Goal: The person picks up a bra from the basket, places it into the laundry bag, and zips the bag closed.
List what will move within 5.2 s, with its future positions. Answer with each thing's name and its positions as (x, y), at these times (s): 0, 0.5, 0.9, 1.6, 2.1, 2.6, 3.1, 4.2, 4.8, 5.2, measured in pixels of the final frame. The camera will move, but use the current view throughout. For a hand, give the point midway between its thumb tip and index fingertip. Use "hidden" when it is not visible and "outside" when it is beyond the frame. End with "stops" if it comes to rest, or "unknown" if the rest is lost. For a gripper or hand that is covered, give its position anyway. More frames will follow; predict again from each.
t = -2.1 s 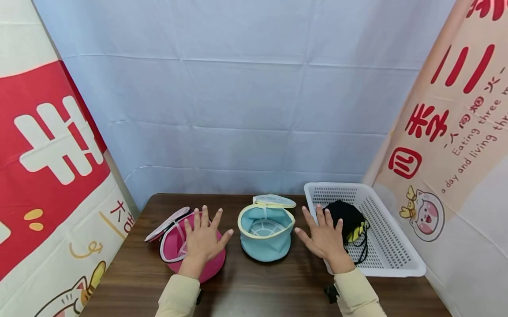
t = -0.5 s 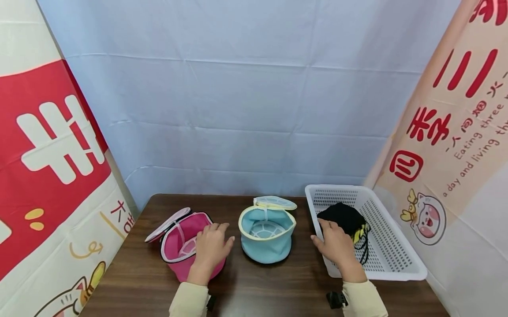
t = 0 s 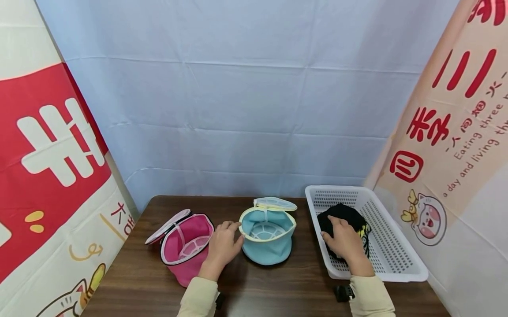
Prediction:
black bra: (345, 216) (345, 216) (345, 216) (334, 222) (336, 223) (336, 223) (337, 223) (338, 224) (336, 220) (336, 215)
right hand: (332, 224) (334, 220) (337, 218) (345, 211) (350, 211) (357, 212) (355, 220) (360, 221) (357, 219) (360, 211)

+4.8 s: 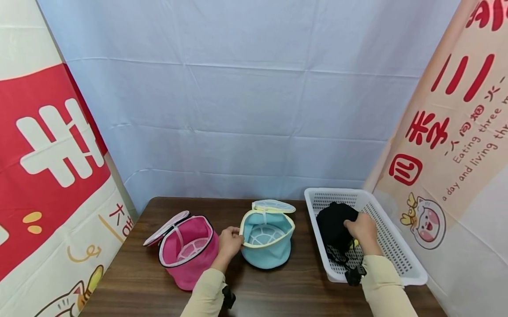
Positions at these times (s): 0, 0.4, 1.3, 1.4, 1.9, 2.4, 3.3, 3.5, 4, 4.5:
black bra: (335, 223) (335, 218) (331, 205) (330, 204) (319, 201) (307, 201) (280, 198) (276, 199) (272, 199) (274, 208)
right hand: (356, 221) (359, 213) (356, 204) (355, 204) (345, 199) (331, 198) (302, 196) (298, 196) (294, 196) (296, 203)

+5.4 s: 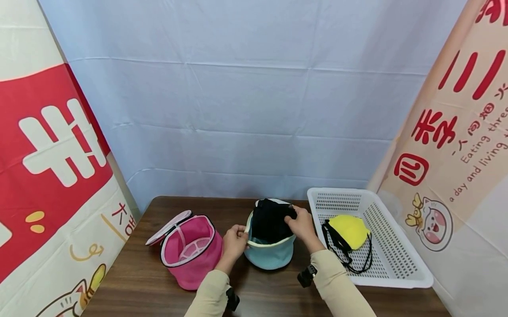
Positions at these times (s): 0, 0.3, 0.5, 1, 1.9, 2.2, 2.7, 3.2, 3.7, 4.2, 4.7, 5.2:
black bra: (271, 220) (270, 223) (269, 223) (266, 226) (264, 227) (263, 227) (262, 230) (262, 231) (262, 230) (260, 231) stops
right hand: (296, 210) (291, 214) (290, 216) (283, 220) (280, 222) (278, 221) (277, 230) (280, 234) (279, 235) (273, 229) (268, 237) (268, 234)

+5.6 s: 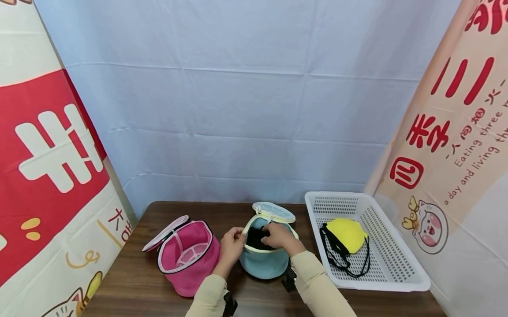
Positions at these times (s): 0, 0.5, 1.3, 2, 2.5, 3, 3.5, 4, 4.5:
right hand: (268, 235) (274, 225) (289, 214) (291, 211) (292, 216) (293, 207) stops

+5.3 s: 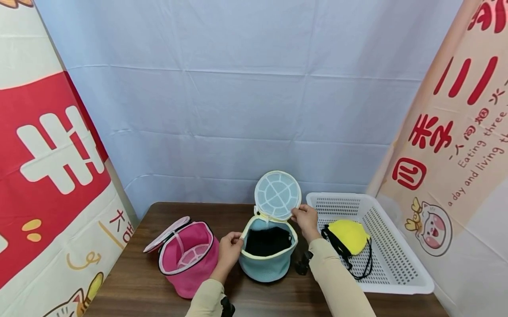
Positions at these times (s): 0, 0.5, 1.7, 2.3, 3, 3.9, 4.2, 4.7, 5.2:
right hand: (298, 208) (300, 207) (298, 211) (299, 213) (300, 221) (299, 222) (299, 220) (297, 216) (295, 220)

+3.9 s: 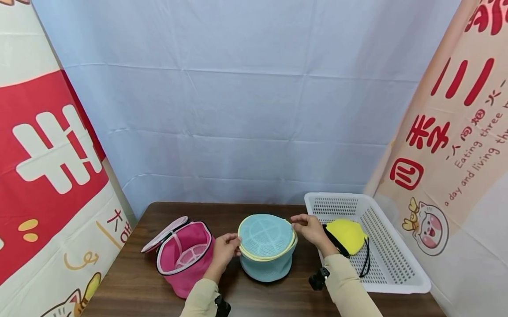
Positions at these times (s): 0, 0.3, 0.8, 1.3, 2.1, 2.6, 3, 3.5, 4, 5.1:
left hand: (247, 236) (246, 237) (247, 237) (246, 237) (246, 237) (246, 237) (246, 238) (244, 230) (244, 220) (253, 224)
right hand: (297, 222) (297, 220) (295, 216) (293, 220) (293, 222) (290, 222) (294, 224) (293, 223) (292, 222) (287, 221)

